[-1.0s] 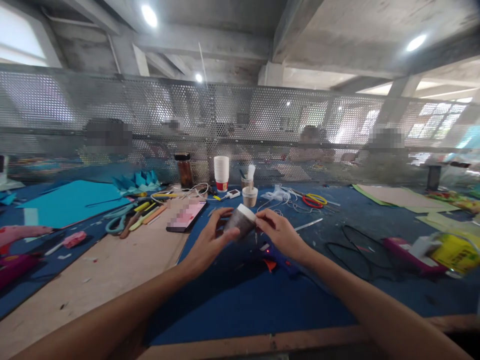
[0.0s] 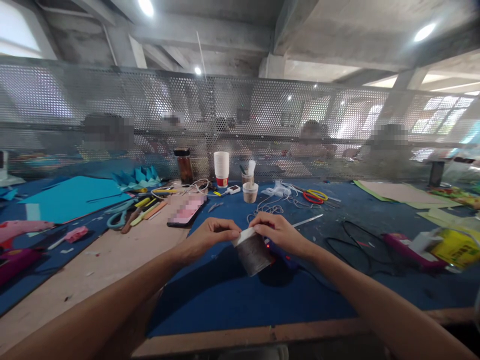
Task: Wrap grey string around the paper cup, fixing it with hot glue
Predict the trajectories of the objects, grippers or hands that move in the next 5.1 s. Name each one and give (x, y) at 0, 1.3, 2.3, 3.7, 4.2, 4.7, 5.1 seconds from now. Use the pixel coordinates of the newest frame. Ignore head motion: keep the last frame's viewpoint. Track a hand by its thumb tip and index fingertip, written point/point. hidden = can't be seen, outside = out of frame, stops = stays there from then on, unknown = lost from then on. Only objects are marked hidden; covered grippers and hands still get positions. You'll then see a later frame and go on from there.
string-wrapped paper cup: (253, 251) (247, 243) (250, 236) (251, 230) (249, 217) (246, 212) (240, 212)
grey string: (265, 209) (267, 203) (271, 204) (271, 202) (272, 200) (271, 202) (270, 205)
left hand: (241, 234)/(240, 241) (236, 227)/(236, 233) (239, 226)/(239, 229) (241, 232)/(242, 227) (231, 217)/(231, 209) (248, 228)/(251, 217) (238, 220)/(243, 211)
right hand: (256, 227)/(249, 232) (252, 229)/(250, 223) (256, 221)/(253, 220) (256, 218)/(255, 221) (252, 222)/(254, 207) (251, 219)/(260, 205) (250, 222)/(254, 218)

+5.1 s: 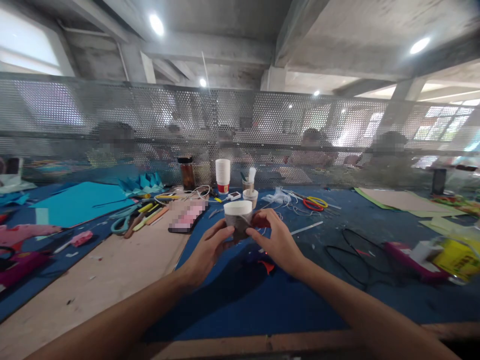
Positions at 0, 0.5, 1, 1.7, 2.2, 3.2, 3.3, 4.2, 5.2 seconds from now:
string-wrapped paper cup: (239, 219) (235, 222) (238, 227) (226, 217) (225, 218) (232, 222) stops
blue hot glue gun: (266, 258) (266, 258) (266, 258) (257, 252) (259, 211) (266, 221) stops
left hand: (237, 226)/(242, 218) (238, 229)/(231, 215) (231, 223)/(241, 224) (220, 214)/(228, 215) (222, 216)/(228, 218) (230, 219)/(233, 222) (230, 220)/(233, 221) (232, 224)/(230, 221) (232, 222)/(229, 219)
right hand: (248, 229)/(253, 224) (259, 221)/(257, 221) (266, 214)/(269, 218) (265, 253)/(275, 254) (271, 217)/(270, 227) (263, 233)/(265, 236) (262, 234)/(265, 235) (264, 233)/(267, 231) (265, 233)/(268, 232)

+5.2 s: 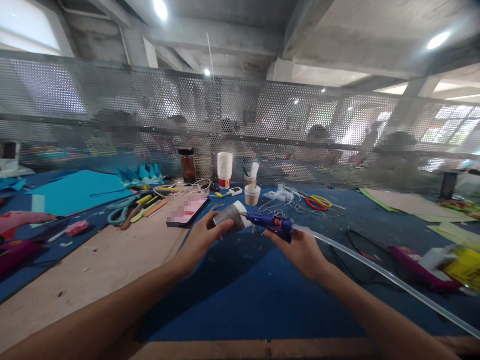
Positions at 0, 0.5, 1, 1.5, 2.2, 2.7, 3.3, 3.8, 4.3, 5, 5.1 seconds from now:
left hand: (233, 219)/(230, 215) (233, 220)/(230, 216) (231, 219)/(230, 216) (229, 218)/(229, 216) (232, 220)/(230, 217) (231, 217)/(231, 217) (227, 214)/(230, 216) (227, 213)/(232, 216) (225, 213)/(231, 216) stops

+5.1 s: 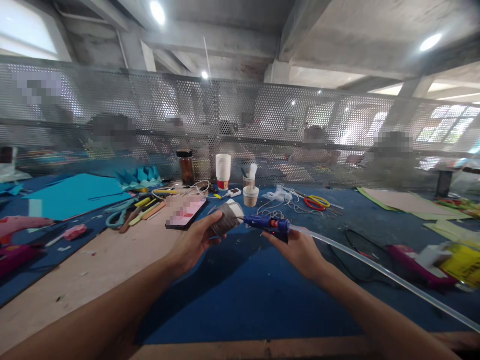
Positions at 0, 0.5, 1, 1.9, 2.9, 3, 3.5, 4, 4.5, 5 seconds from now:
string-wrapped paper cup: (227, 217) (226, 218) (222, 214) (231, 219) (232, 220) stops
blue hot glue gun: (269, 224) (270, 224) (263, 233) (269, 264) stops
grey string: (270, 212) (270, 212) (270, 212) (260, 216) (265, 212) (265, 212) (267, 212) stops
left hand: (222, 212)/(230, 216) (221, 212)/(228, 216) (217, 209)/(223, 212) (228, 216)/(233, 217) (231, 222)/(228, 217) stops
right hand: (266, 233)/(268, 231) (265, 234)/(267, 232) (261, 242)/(271, 251) (260, 222)/(254, 213) (257, 229)/(253, 224) (257, 229)/(254, 227) (255, 233)/(253, 234) (254, 233)/(252, 234) (254, 235)/(252, 238) (253, 235)/(252, 239)

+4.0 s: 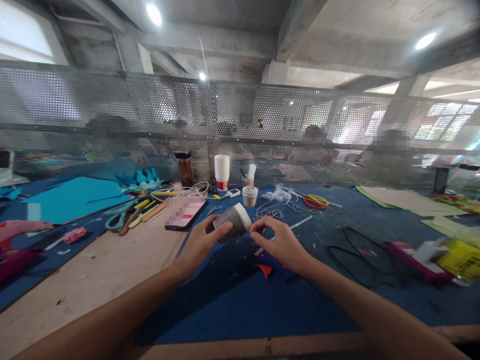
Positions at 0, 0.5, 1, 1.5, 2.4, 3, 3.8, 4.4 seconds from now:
left hand: (232, 221)/(230, 218) (232, 222)/(232, 219) (232, 222)/(233, 225) (232, 221)/(234, 223) (232, 221)/(235, 227) (233, 223)/(239, 228) (229, 219)/(239, 223) (239, 231)/(234, 216)

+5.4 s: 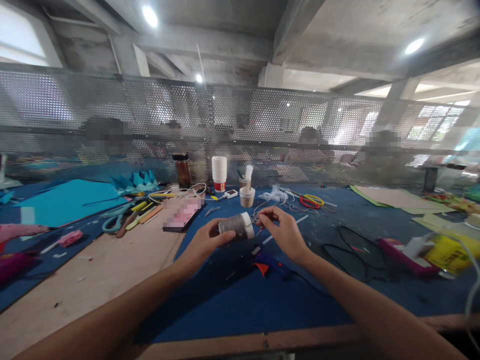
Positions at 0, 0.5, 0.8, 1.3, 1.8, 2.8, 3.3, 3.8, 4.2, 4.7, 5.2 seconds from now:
string-wrapped paper cup: (236, 227) (231, 227) (227, 221) stops
blue hot glue gun: (264, 261) (264, 261) (254, 258) (249, 242) (266, 206) (269, 216) (268, 218) (267, 220) stops
left hand: (236, 231)/(235, 222) (228, 221)/(235, 224) (224, 217)/(231, 221) (221, 215)/(227, 220) (224, 216)/(228, 220) (225, 217)/(226, 216) (227, 219)/(226, 217) stops
right hand: (260, 215)/(259, 217) (263, 226)/(267, 230) (263, 261)/(276, 261) (259, 247)/(267, 248) (268, 217)/(268, 221) (264, 227)/(266, 229) stops

